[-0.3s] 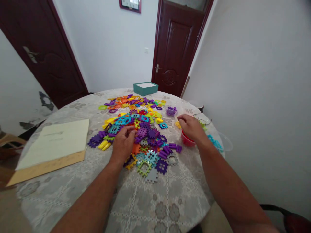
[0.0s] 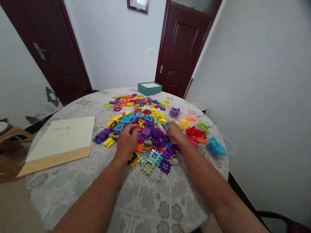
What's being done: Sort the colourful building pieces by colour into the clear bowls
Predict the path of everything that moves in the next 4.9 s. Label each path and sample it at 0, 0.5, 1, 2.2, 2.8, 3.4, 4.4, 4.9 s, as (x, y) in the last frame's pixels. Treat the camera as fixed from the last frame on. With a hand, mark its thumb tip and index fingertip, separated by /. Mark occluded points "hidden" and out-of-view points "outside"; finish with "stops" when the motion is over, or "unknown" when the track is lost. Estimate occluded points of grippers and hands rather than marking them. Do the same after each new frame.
blue square frame piece: (165, 126) (164, 125) (142, 132) (137, 130) (129, 132) (132, 132) hidden hidden
teal grid piece: hidden hidden hidden hidden hidden (143, 119) (136, 132) (131, 131)
left hand: (138, 129)/(139, 127) (139, 129)/(140, 127) (141, 127)/(142, 127) (134, 127)/(134, 127) (130, 131)/(128, 128) (124, 127)/(129, 126) (133, 129)/(135, 127) (131, 132)/(130, 127)
right hand: (167, 128)/(165, 126) (164, 128)/(166, 124) (147, 136)/(140, 124) (144, 132)/(139, 124) (143, 119)/(140, 116) (148, 118)/(146, 117) (139, 126)/(139, 127) (141, 121)/(140, 121)

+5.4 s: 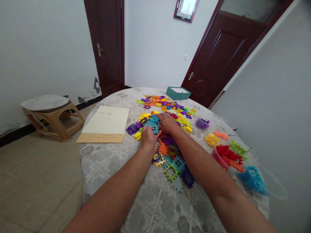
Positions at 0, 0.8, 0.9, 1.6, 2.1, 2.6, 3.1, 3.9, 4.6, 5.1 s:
blue square frame piece: hidden hidden hidden (167, 134) (170, 130) (180, 138) (198, 157) (252, 171) hidden hidden
teal grid piece: (154, 128) (154, 128) (155, 128) (166, 133) (170, 129) (180, 137) (199, 155) (253, 169) hidden hidden
blue square frame piece: (163, 120) (167, 119) (168, 119) (170, 130) (174, 129) (185, 136) (207, 156) (262, 168) hidden hidden
left hand: (154, 128)/(152, 123) (154, 127)/(153, 125) (155, 127)/(154, 125) (168, 132)/(168, 126) (176, 135)/(176, 128) (183, 144)/(183, 132) (193, 160)/(192, 144) (170, 128)/(169, 125) (146, 118)/(143, 114) (142, 120)/(140, 115)
right hand: (159, 124)/(155, 115) (171, 118)/(169, 118) (172, 119)/(170, 121) (173, 128)/(170, 129) (172, 130)/(171, 132) (180, 139)/(180, 134) (204, 160)/(202, 152) (262, 170)/(261, 159) (242, 171)/(237, 164) (165, 182)/(163, 161)

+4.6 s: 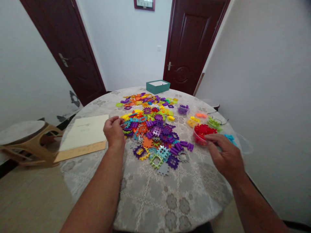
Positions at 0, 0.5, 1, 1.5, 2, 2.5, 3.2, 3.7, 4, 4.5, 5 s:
teal grid piece: (163, 153) hidden hidden hidden hidden hidden (161, 148) (173, 142) (171, 141) (164, 143) (165, 142)
blue square frame piece: hidden hidden hidden hidden hidden (152, 137) (153, 136) (157, 137) (158, 137) (154, 140) (161, 140)
left hand: (121, 120)/(118, 117) (119, 122)/(117, 118) (131, 128)/(127, 125) (138, 129)/(135, 127) (147, 132)/(146, 135) (150, 131)/(151, 130) (148, 131)/(149, 128) (144, 128)/(146, 126) (155, 134)/(153, 131) (152, 138)/(156, 133) (163, 140)/(161, 138)
right hand: (209, 142)/(205, 138) (150, 172)/(144, 155) (155, 154)/(152, 152) (157, 149)/(153, 146) (158, 148)/(155, 144) (159, 157)/(156, 151) (165, 143)/(164, 149) (175, 134)/(176, 141) (174, 134)/(174, 139) (167, 142)/(165, 141) (170, 139)/(167, 139)

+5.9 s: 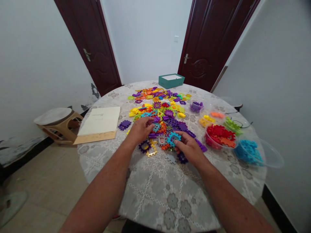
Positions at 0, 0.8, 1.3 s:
teal grid piece: (156, 127) (173, 135) (175, 139)
left hand: (155, 125)/(155, 121) (169, 132)/(168, 134) (170, 135)/(173, 134)
right hand: (174, 141)/(173, 134) (179, 134)/(176, 131) (181, 135)/(174, 133)

